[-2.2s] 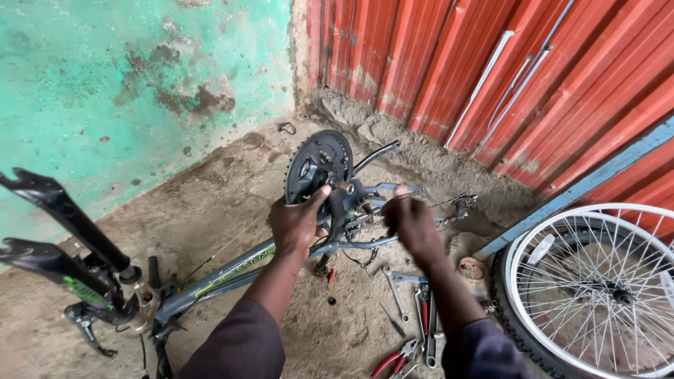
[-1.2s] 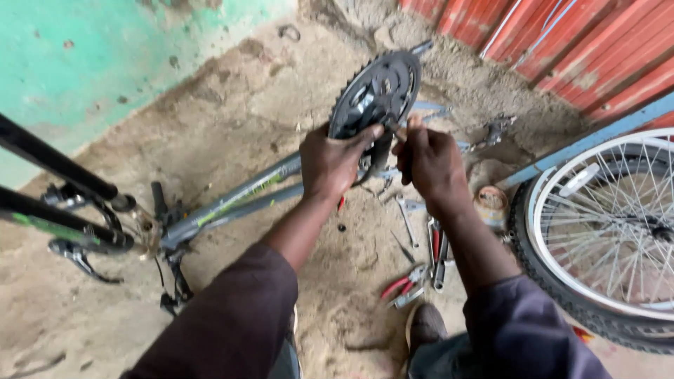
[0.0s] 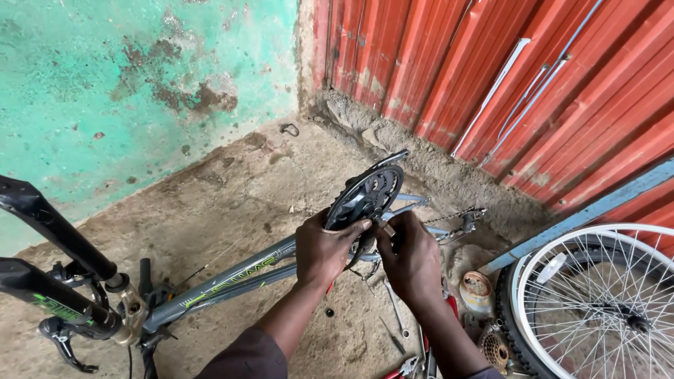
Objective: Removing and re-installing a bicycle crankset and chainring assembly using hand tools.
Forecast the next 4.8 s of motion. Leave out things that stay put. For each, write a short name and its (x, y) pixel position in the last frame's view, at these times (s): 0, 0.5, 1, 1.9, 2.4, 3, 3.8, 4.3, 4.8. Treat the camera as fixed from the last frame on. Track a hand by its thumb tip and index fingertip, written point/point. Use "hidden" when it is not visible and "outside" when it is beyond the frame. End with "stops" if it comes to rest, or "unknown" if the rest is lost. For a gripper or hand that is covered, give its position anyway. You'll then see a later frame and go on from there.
right hand: (381, 227)/(388, 232) (378, 229)/(384, 232) (389, 225)/(381, 236) (373, 236)/(387, 236) (376, 229)/(385, 240) (377, 232)/(387, 235) (385, 224)/(378, 245) (379, 232)/(388, 224) (396, 220)/(379, 247)

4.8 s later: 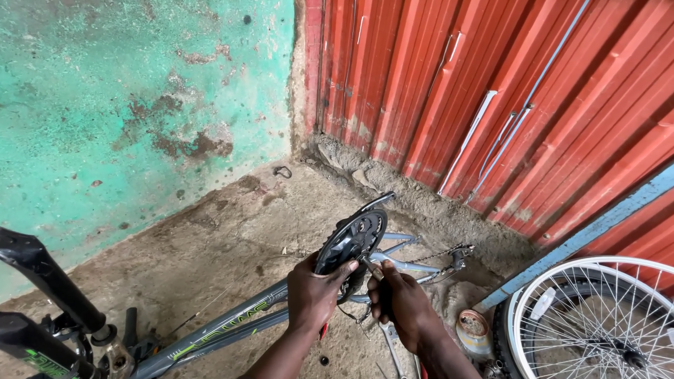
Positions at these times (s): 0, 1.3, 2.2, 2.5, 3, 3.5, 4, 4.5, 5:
black crankset with chainrings: (352, 245) (350, 241) (350, 242) (351, 240) (359, 244) (360, 247) (360, 249) (363, 249) (373, 259)
metal socket-like crank tool: (374, 270) (372, 268) (375, 266) (375, 265) (382, 272) (380, 273) (378, 270) (383, 270) (386, 275)
left hand: (355, 269)/(342, 263) (355, 268)/(341, 260) (352, 263)/(342, 271) (341, 253)/(335, 279) (343, 260)/(339, 284) (344, 259)/(344, 277) (346, 261)/(339, 282) (346, 265)/(347, 265) (353, 277)/(350, 263)
right hand: (386, 260)/(371, 287) (383, 262)/(377, 278) (393, 259)/(367, 274) (372, 272)/(375, 273) (359, 276)/(378, 258) (394, 256)/(370, 293) (375, 269)/(377, 283) (363, 271)/(386, 262) (377, 274)/(380, 273)

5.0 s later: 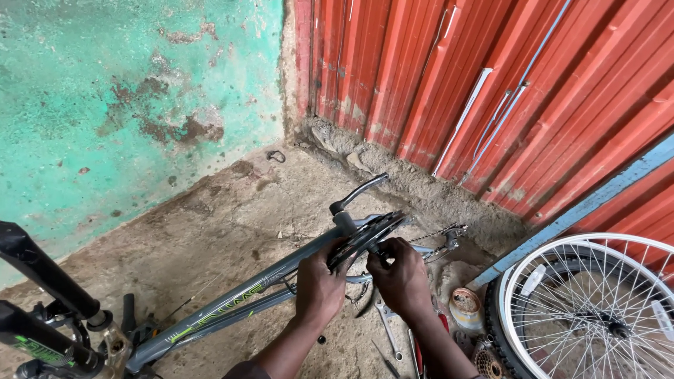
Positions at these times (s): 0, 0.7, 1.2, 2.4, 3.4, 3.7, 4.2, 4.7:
black crankset with chainrings: (366, 240) (370, 242) (371, 245) (371, 260) (359, 258) (355, 280) (367, 308) (371, 275)
metal socket-like crank tool: (380, 255) (378, 255) (377, 258) hidden hidden hidden (425, 346) (447, 288)
left hand: (347, 258)/(344, 244) (350, 265)/(347, 242) (351, 269)/(344, 242) (354, 275)/(341, 255) (341, 263)/(334, 271) (341, 279)/(332, 290) (355, 307)/(349, 321) (358, 282)/(361, 293)
right hand: (370, 255)/(374, 254) (366, 256)/(379, 261) (366, 261)/(383, 278) (365, 281)/(369, 289) (366, 309)/(363, 302) (389, 301)/(388, 299) (435, 341)/(425, 335) (447, 287)/(453, 286)

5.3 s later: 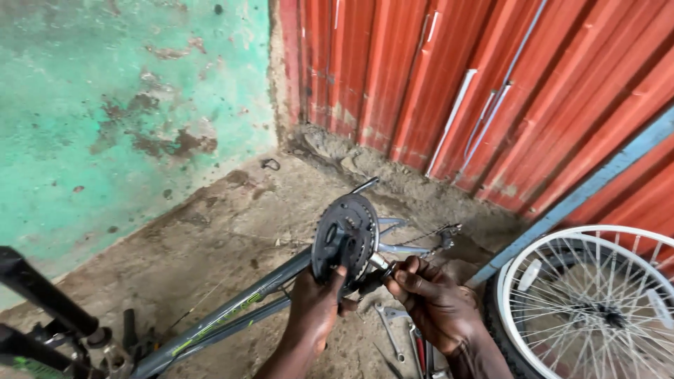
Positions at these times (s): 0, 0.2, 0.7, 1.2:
black crankset with chainrings: (345, 240) (352, 242) (357, 252) (346, 242)
metal socket-like crank tool: (384, 266) (368, 267) (358, 278) (378, 258)
left hand: (344, 263)/(347, 267) (355, 263)/(354, 275) (373, 283)/(372, 287) (359, 261)/(359, 275)
right hand: (401, 276)/(410, 270) (383, 276)/(398, 277) (375, 276)/(373, 273) (399, 263)/(394, 257)

